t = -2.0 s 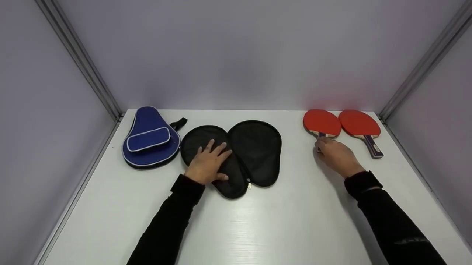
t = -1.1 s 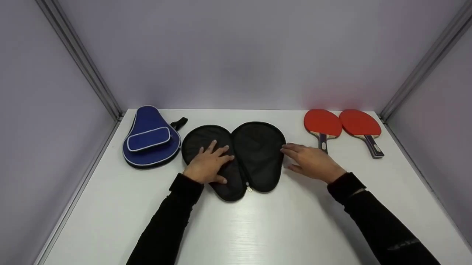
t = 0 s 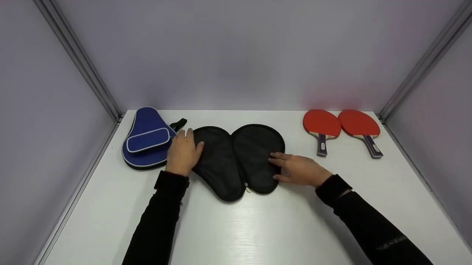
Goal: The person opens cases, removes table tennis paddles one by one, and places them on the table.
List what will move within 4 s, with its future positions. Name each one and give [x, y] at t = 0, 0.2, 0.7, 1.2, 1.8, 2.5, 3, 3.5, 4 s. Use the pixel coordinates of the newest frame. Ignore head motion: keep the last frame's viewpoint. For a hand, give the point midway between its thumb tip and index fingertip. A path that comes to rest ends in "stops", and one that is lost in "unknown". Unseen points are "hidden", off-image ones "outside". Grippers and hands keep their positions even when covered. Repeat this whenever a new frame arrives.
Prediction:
black paddle case: [236, 160] [236, 160] [237, 159] [239, 161] [244, 163] [246, 168] [246, 175] [247, 179] [247, 175]
left hand: [198, 135] [195, 138] [198, 127] [211, 119] [226, 130] [235, 146] [239, 158] stops
right hand: [273, 168] [273, 168] [273, 169] [270, 173] [265, 177] [269, 176] [270, 168] [244, 207] [244, 202]

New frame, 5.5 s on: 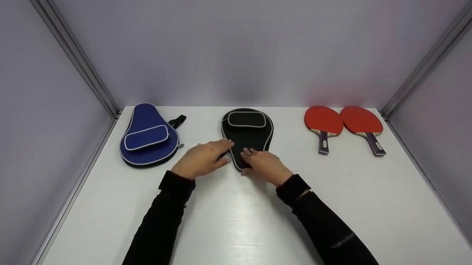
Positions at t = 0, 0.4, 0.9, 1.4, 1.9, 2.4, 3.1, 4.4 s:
black paddle case: [247, 135] [277, 130] stops
blue paddle case: [149, 137] [149, 137] [149, 137] [149, 137] [150, 136] [161, 140] [181, 148] [216, 159]
left hand: [231, 150] [228, 150] [212, 141] [167, 129] [162, 136] [173, 139] [193, 147] [227, 156]
right hand: [243, 162] [267, 154] [273, 151] [273, 151] [273, 153] [271, 152] [258, 154] [251, 168]

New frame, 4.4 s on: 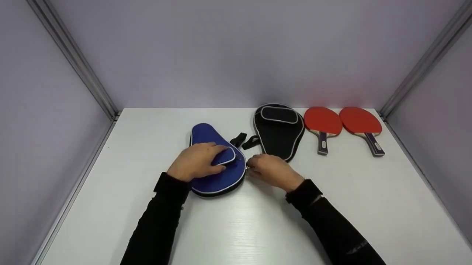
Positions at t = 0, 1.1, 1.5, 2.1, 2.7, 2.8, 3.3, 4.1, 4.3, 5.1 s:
right hand: [250, 169] [253, 167] [250, 173] [245, 179] [255, 168] [259, 165] [267, 159] [265, 160] [264, 160] [257, 165]

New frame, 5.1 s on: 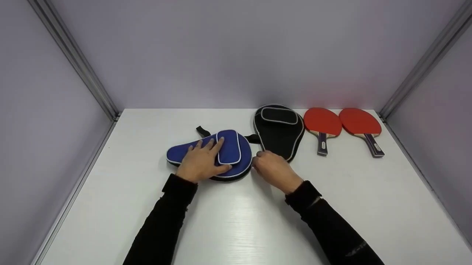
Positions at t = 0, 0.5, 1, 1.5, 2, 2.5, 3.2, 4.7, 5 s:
blue paddle case: [215, 155] [213, 153] [216, 153] [221, 156] [228, 167] [232, 179] [232, 179] [221, 170] [218, 168]
left hand: [227, 151] [227, 149] [227, 151] [230, 157] [236, 167] [241, 174] [252, 180] unknown
right hand: [257, 166] [248, 174] [252, 169] [262, 161] [267, 156] [267, 156] [267, 156] [255, 165] [251, 167]

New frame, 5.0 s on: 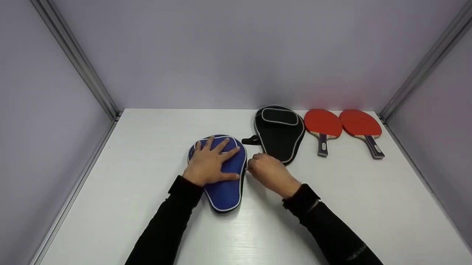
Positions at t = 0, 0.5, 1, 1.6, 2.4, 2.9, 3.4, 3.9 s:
blue paddle case: [218, 169] [212, 165] [204, 163] [202, 161] [211, 153] stops
left hand: [241, 161] [233, 155] [224, 151] [220, 147] [230, 158] [232, 161] [231, 157] unknown
right hand: [251, 168] [244, 175] [239, 184] [239, 184] [259, 161] [261, 163] [260, 167] [253, 171]

